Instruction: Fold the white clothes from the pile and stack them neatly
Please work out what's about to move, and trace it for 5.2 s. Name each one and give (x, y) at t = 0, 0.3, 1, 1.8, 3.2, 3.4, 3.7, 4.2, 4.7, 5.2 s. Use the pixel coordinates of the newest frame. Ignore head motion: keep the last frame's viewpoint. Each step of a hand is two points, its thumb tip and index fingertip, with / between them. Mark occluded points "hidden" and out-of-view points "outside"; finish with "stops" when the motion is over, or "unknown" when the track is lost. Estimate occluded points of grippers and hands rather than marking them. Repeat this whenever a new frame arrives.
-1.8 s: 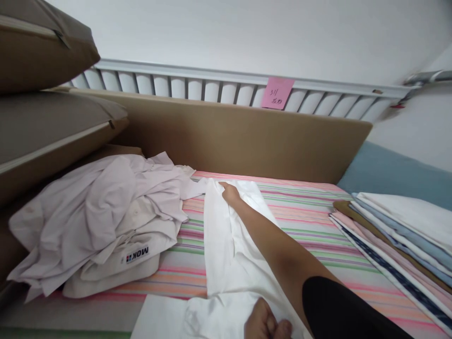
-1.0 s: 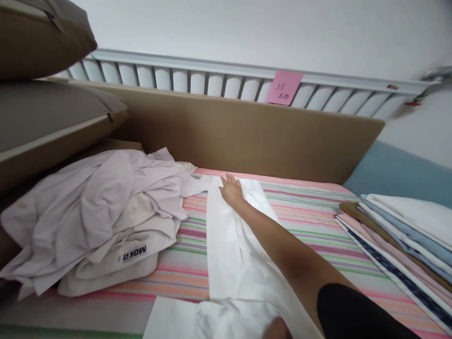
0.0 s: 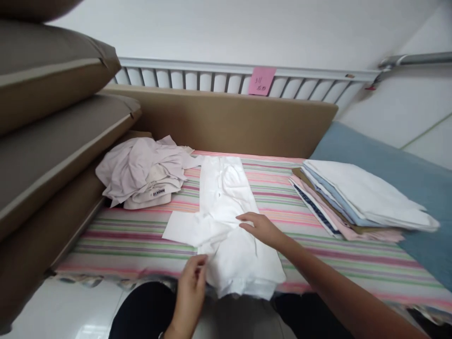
white long-sleeved blouse with neck ties: (227, 217) (230, 214) (240, 226) (239, 223) (234, 221) (233, 220) (233, 217) (232, 215) (233, 218) (237, 216)
left hand: (207, 266)/(211, 258) (201, 278)/(197, 263) (202, 269)/(202, 264) (207, 271)/(209, 270) (204, 232)/(207, 225) (209, 234)/(209, 223) (214, 240)/(214, 225) stops
right hand: (240, 223)/(234, 219) (205, 227)/(201, 216) (249, 183)/(244, 180) (279, 208)/(279, 208) (251, 196)/(252, 196) (254, 194)/(254, 194) (260, 199)/(259, 202) (269, 187)/(267, 189) (267, 189)/(271, 191) (279, 164)/(281, 165)

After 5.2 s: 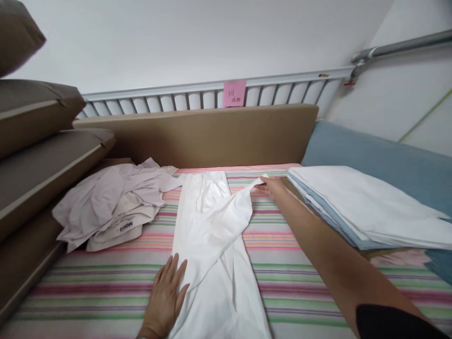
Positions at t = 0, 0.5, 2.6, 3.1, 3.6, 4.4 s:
white long-sleeved blouse with neck ties: (210, 250) (211, 246) (203, 240) (195, 250) (203, 256) (205, 256)

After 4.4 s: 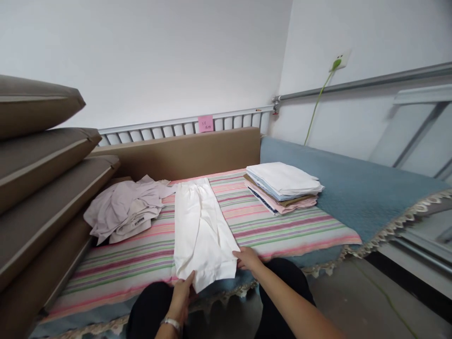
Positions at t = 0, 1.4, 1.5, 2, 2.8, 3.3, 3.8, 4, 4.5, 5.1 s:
white long-sleeved blouse with neck ties: (200, 229) (199, 221) (202, 223) (202, 225) (202, 228) (202, 238) (202, 232) (201, 231) (206, 240) (205, 237)
right hand: (234, 252)/(234, 255) (214, 184)/(215, 186) (209, 181)/(210, 182) unknown

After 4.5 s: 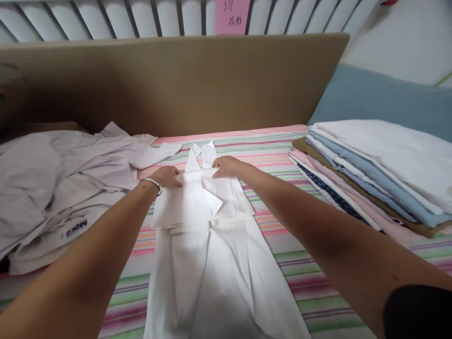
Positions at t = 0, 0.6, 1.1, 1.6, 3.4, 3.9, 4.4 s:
white long-sleeved blouse with neck ties: (212, 252) (212, 256) (213, 259) (212, 261) (213, 244) (214, 241) (213, 255)
left hand: (180, 185)/(179, 176) (176, 182)/(173, 174) (200, 223)/(201, 218) (194, 214)/(194, 216) unknown
right hand: (214, 178)/(213, 168) (220, 171)/(219, 166) (215, 202)/(211, 198) (215, 219)/(207, 208) (221, 164)/(221, 157) (240, 170)/(240, 169) (288, 326)/(277, 321)

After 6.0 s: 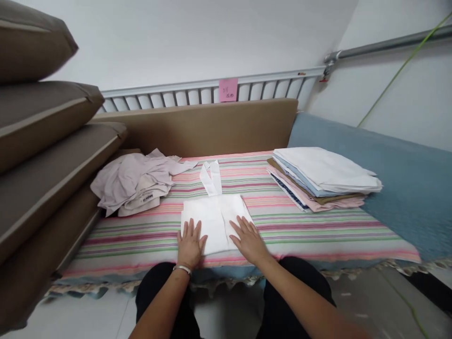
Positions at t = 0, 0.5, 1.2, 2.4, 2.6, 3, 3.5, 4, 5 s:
white long-sleeved blouse with neck ties: (215, 221) (218, 225) (216, 224) (208, 189) (205, 177) (210, 219) (205, 221) (206, 222) (208, 219)
left hand: (205, 235)/(202, 221) (187, 209)/(186, 211) (190, 201)/(185, 195) (183, 180)/(182, 181) (178, 185)/(181, 186) (186, 241)/(197, 241) (182, 214)/(179, 220) (182, 214)/(180, 212) (198, 203)/(200, 202)
right hand: (232, 236)/(230, 222) (245, 203)/(245, 206) (237, 196)/(236, 191) (231, 173)/(231, 171) (233, 176)/(232, 176) (239, 233)/(237, 235) (228, 219)/(228, 207) (229, 219)/(228, 210) unknown

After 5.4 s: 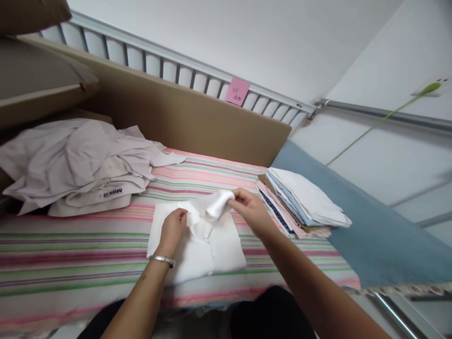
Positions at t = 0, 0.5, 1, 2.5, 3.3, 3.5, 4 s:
white long-sleeved blouse with neck ties: (198, 240) (196, 240) (197, 227) (200, 238) (201, 239) (202, 240) (202, 236)
left hand: (185, 215)/(188, 214) (184, 214)/(186, 212) (207, 251)/(208, 247) (198, 244)/(193, 250) (187, 225)/(183, 221) (186, 219)/(185, 216) (201, 217)/(197, 221)
right hand: (226, 203)/(224, 203) (225, 237)/(226, 236) (218, 245)/(217, 246) (218, 226)/(213, 219) (225, 237)/(217, 236) (224, 240)/(216, 239) (213, 243)/(207, 245)

